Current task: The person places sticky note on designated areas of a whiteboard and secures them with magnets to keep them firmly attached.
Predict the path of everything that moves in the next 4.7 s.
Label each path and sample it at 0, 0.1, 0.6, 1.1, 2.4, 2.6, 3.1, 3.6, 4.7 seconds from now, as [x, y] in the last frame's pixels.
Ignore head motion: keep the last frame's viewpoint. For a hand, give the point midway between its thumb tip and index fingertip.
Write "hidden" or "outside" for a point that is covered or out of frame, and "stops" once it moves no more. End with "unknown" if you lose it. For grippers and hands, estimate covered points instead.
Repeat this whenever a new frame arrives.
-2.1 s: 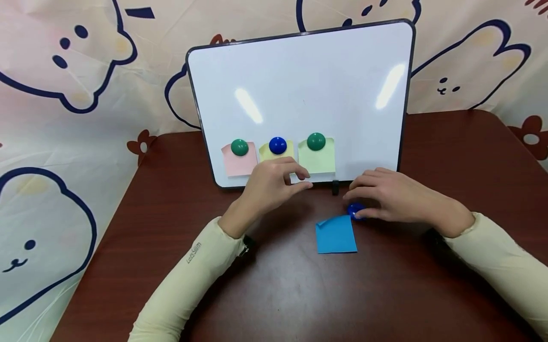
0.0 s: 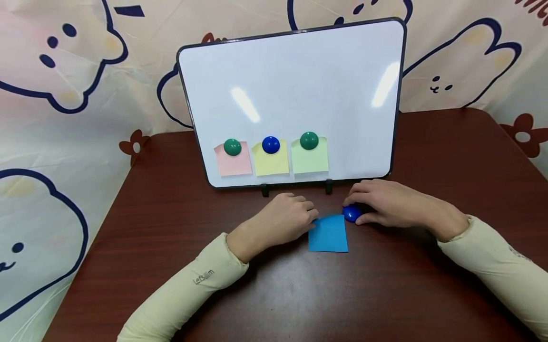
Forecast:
blue sticky note: [328, 234] [329, 234] [330, 232] [331, 234] [313, 217] [312, 217] [316, 209] [312, 190] [319, 178]
round blue magnet: [352, 214] [353, 213] [350, 206] [350, 205] [351, 199] [352, 198] [353, 195] [354, 196] [351, 200]
left hand: [310, 222] [310, 222] [312, 219] [311, 219] [302, 198] [301, 197] [298, 192] [293, 179] [299, 168]
right hand: [345, 215] [344, 214] [344, 209] [344, 208] [345, 202] [345, 201] [346, 198] [347, 199] [344, 204]

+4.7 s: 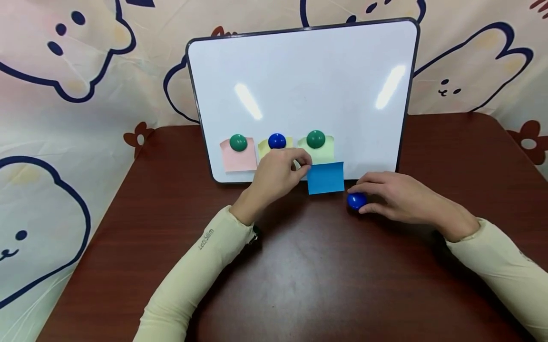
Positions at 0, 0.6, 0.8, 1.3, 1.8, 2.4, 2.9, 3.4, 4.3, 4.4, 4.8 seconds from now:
blue sticky note: [325, 178] [336, 171] [337, 170] [338, 167] [341, 162] [350, 160] [356, 160] [357, 155] stops
round blue magnet: [357, 200] [356, 203] [356, 203] [355, 205] [356, 205] [357, 205] [358, 203] [358, 202] [358, 197] [358, 194] [360, 189]
left hand: [305, 166] [314, 159] [316, 156] [318, 153] [321, 148] [331, 144] [338, 143] stops
right hand: [350, 204] [349, 206] [348, 206] [348, 208] [349, 208] [350, 209] [351, 207] [351, 206] [353, 202] [354, 199] [352, 193]

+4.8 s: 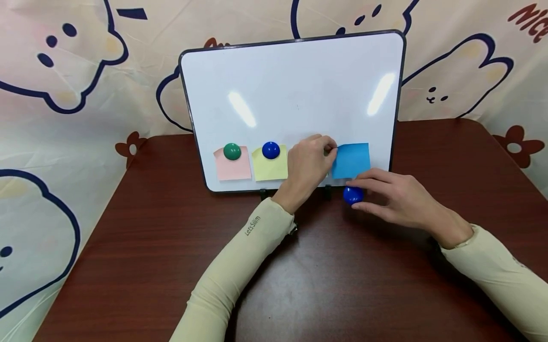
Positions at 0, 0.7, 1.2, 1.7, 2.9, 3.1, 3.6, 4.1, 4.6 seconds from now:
round blue magnet: [354, 195] [357, 184] [364, 170] [364, 167] [359, 162] [358, 159] [356, 156] [354, 153] [351, 149]
right hand: [346, 199] [352, 188] [358, 174] [359, 171] [355, 165] [353, 163] [351, 157] [348, 155] [346, 152]

